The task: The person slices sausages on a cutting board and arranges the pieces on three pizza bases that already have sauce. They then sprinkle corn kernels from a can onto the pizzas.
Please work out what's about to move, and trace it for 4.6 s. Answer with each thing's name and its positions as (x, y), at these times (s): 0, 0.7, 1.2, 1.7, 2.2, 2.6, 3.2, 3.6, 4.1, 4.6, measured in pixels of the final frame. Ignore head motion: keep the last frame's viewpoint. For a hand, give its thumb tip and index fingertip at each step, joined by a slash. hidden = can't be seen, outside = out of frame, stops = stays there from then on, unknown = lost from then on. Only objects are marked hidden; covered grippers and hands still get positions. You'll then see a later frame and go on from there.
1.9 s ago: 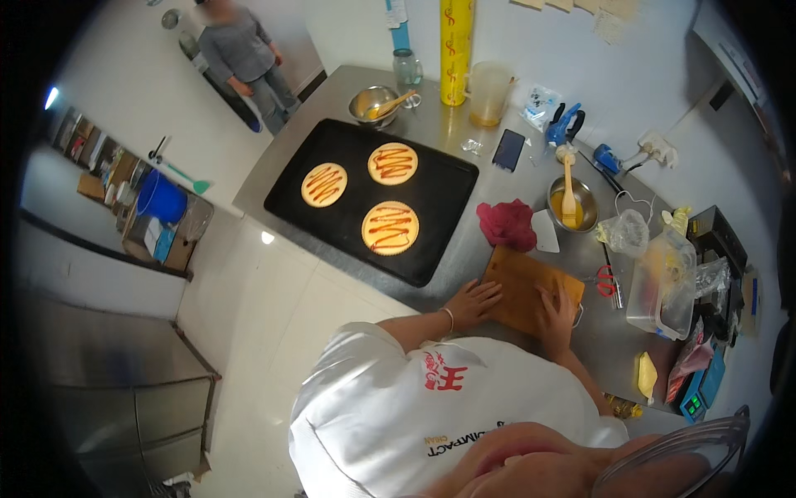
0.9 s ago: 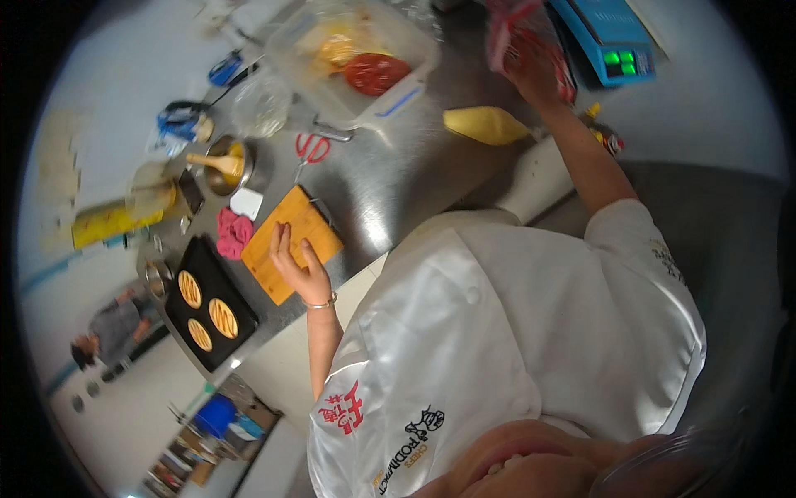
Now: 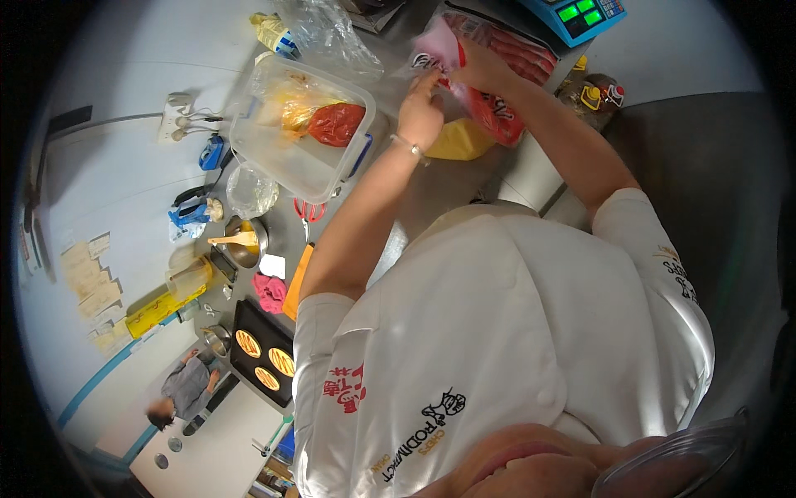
red plastic sausage bag: (485, 77) (525, 95) (548, 81) (535, 98) (528, 98) (525, 94) (502, 104) (504, 106) (519, 74) (440, 95)
bunch of pink sausages: hidden hidden hidden hidden hidden hidden hidden hidden (457, 82) (308, 368)
left hand: (436, 97)/(434, 70) (483, 85)/(486, 77) (476, 64)/(476, 54) (449, 65)/(443, 58) (452, 73)/(455, 50) (438, 89)/(440, 82) (457, 88)/(451, 87) (462, 85)/(453, 82) (465, 92)/(459, 89) (377, 298)/(363, 264)
right hand: (449, 73)/(451, 45) (639, 96)/(624, 114) (684, 78)/(679, 99) (670, 119)/(654, 131) (665, 132)/(645, 139) (662, 122)/(646, 127) (643, 140)/(629, 146) (645, 137)/(630, 150) (641, 48)/(631, 64) outside

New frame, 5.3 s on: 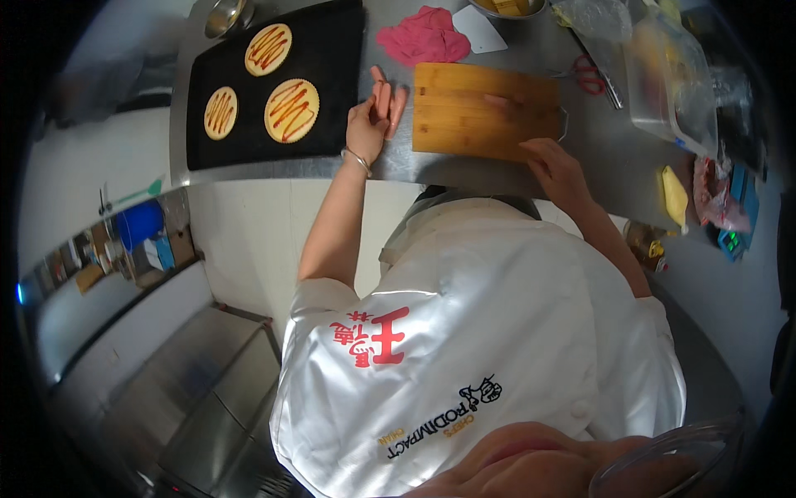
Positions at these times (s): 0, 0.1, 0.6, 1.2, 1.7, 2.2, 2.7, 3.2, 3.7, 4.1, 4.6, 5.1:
bunch of pink sausages: (388, 102) (379, 111) (370, 91) stops
single pink sausage: (381, 85) (375, 88) (384, 95) (413, 97) (420, 115) (424, 118) (429, 110) (409, 109) (395, 114) (399, 114) (396, 106) (402, 113)
clear sausage casing: hidden hidden hidden hidden hidden hidden hidden (433, 98) (419, 112) stops
left hand: (382, 119)/(374, 99) (374, 127)/(367, 104) (384, 95)/(386, 90) (418, 109)/(424, 98) (424, 123)/(424, 112) (425, 127)/(430, 120) (428, 113)/(436, 101) (403, 93)/(422, 96) (386, 83)/(407, 86) (381, 85)/(408, 96) (385, 85)/(409, 94) (391, 86)/(408, 94)
right hand: (535, 160)/(528, 145) (521, 161)/(516, 144) (469, 142)/(466, 135) (435, 92)/(429, 91) (441, 107)/(439, 102) (448, 117)/(449, 114) (449, 109)/(447, 111) (444, 105)/(441, 111) (432, 127)/(436, 126) (431, 132)/(435, 131) (430, 120)/(434, 115) (426, 121)/(432, 123)

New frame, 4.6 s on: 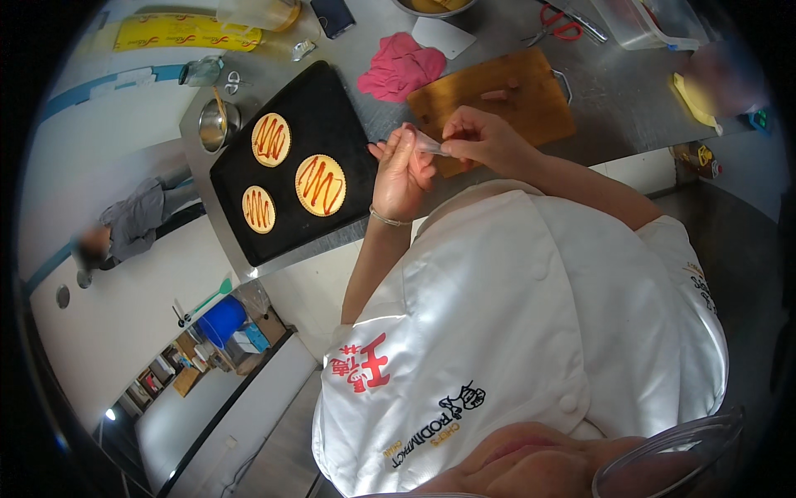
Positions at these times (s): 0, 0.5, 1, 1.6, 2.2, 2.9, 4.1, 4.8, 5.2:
single pink sausage: (410, 147) (420, 149) (414, 136) (377, 141) (346, 147) (377, 158) (389, 153) (468, 128) (477, 122)
clear sausage casing: (429, 144) (432, 146) (451, 142) (443, 137) (547, 104) (618, 47) hidden hidden hidden
longer sausage offcut: (494, 95) (494, 95) (494, 95) (494, 95) (494, 95) (494, 95) (494, 95) (564, 71) (502, 69)
left hand: (391, 133)/(417, 132) (398, 130)/(416, 129) (376, 127)/(391, 117) unknown
right hand: (446, 149)/(448, 141) (444, 149)/(450, 146) (466, 146)/(464, 149) (505, 145)/(508, 155) (572, 94)/(562, 95) (621, 22)/(619, 17) (510, 80)/(501, 64) (567, 75)/(570, 68) (510, 76)/(508, 70)

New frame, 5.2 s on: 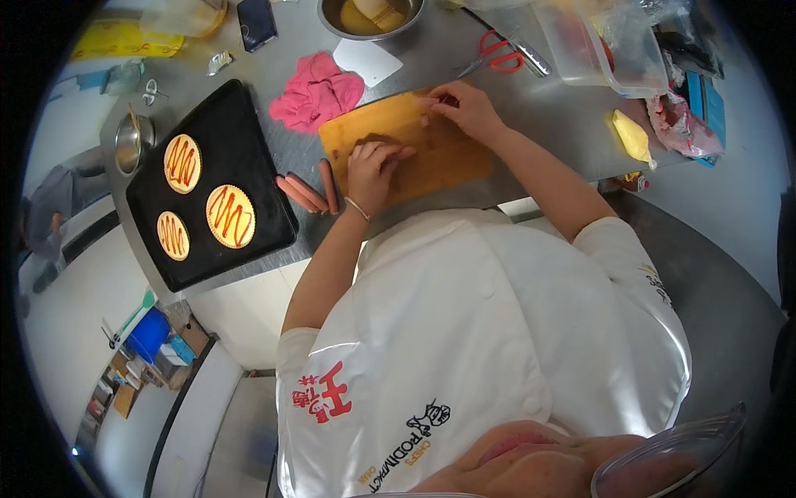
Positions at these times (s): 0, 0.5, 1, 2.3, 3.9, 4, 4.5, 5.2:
steel cleaver: (502, 36) (502, 36) (502, 36) (552, 119) (400, 166) (400, 165) (396, 164) (390, 164)
longer sausage offcut: (427, 101) (429, 72) (423, 79) stops
short sausage offcut: (424, 121) (424, 121) (416, 99) (435, 70) stops
left hand: (396, 160)/(400, 151) (396, 161)/(400, 150) (395, 163)/(400, 152) (374, 157)/(374, 137) (405, 185)/(408, 166) (405, 185)/(407, 166) (404, 190)/(406, 170) (404, 192)/(407, 176)
right hand: (434, 106)/(433, 98) (428, 75)/(423, 70) (415, 104)/(412, 99) (570, 191)/(571, 196) (483, 188)/(473, 178) (480, 188)/(474, 180) (476, 187)/(472, 181) (467, 184)/(466, 179)

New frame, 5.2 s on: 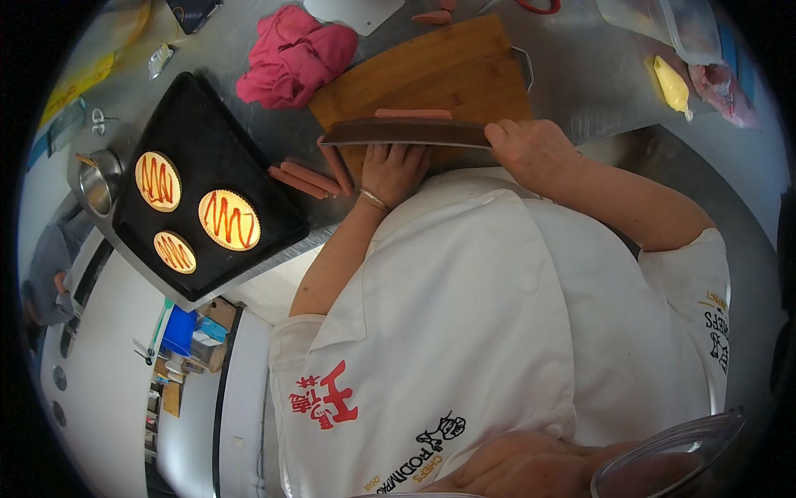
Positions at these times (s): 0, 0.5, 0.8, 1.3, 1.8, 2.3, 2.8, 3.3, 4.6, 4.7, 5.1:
single pink sausage: (413, 115) (413, 114) (393, 112) (434, 113) (413, 92) (417, 101) (417, 106) (420, 103) (414, 90) stops
steel cleaver: (408, 133) (398, 129) (379, 126) (461, 160) (437, 156) (504, 70) (461, 95) (421, 110) (479, 73) (468, 74) (431, 80)
left hand: (424, 151)/(425, 133) (425, 152)/(428, 132) (421, 147)/(427, 124) (352, 94)/(347, 87) (418, 106)/(412, 99) (410, 123)/(401, 104) (410, 130)/(396, 114) (408, 126)/(397, 118) (403, 104)/(396, 75) (401, 110)/(400, 76) (404, 109)/(400, 82)
right hand: (503, 147)/(503, 142) (492, 140)/(487, 133) (469, 132)/(467, 124) (543, 139)/(522, 126) (503, 134)/(477, 129) (549, 148)/(545, 132) (519, 150)/(513, 131) (496, 166)/(489, 151) (526, 134)/(527, 124) (521, 130)/(520, 120) (507, 133)/(507, 127)

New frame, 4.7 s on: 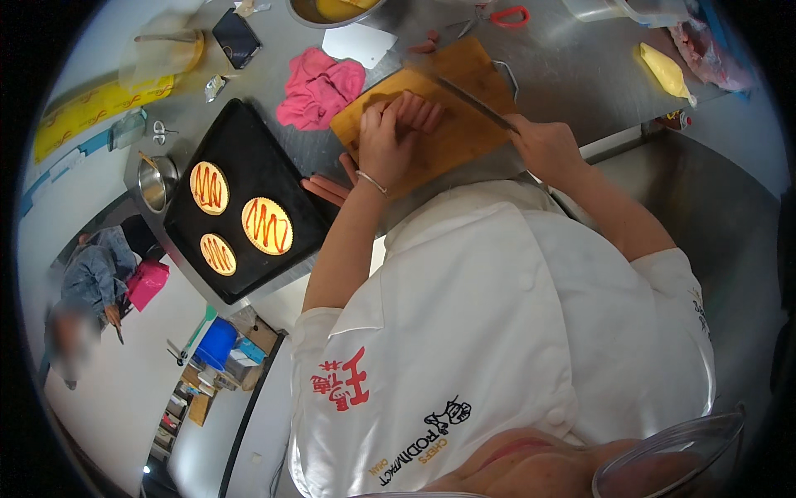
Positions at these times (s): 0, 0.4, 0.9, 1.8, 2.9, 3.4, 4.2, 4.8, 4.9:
single pink sausage: (419, 113) (419, 115) (420, 111) (420, 103) (428, 113) (430, 107) stops
steel cleaver: (456, 91) (427, 100) (427, 101) (412, 109) (419, 116) (423, 115) (422, 120) (412, 120) (415, 118)
left hand: (411, 130)/(404, 100) (414, 130)/(406, 106) (432, 134)/(440, 114) (433, 134)/(441, 110) (434, 135)/(446, 113) (433, 134)/(440, 117) (428, 136)/(436, 118) stops
right hand: (512, 134)/(510, 125) (499, 139)/(499, 133) (501, 143)/(498, 134) (492, 147)/(491, 141) (499, 151)/(498, 148) (493, 149)/(502, 147) (490, 153)/(503, 153) (489, 158)/(495, 156) (491, 159)/(494, 157)

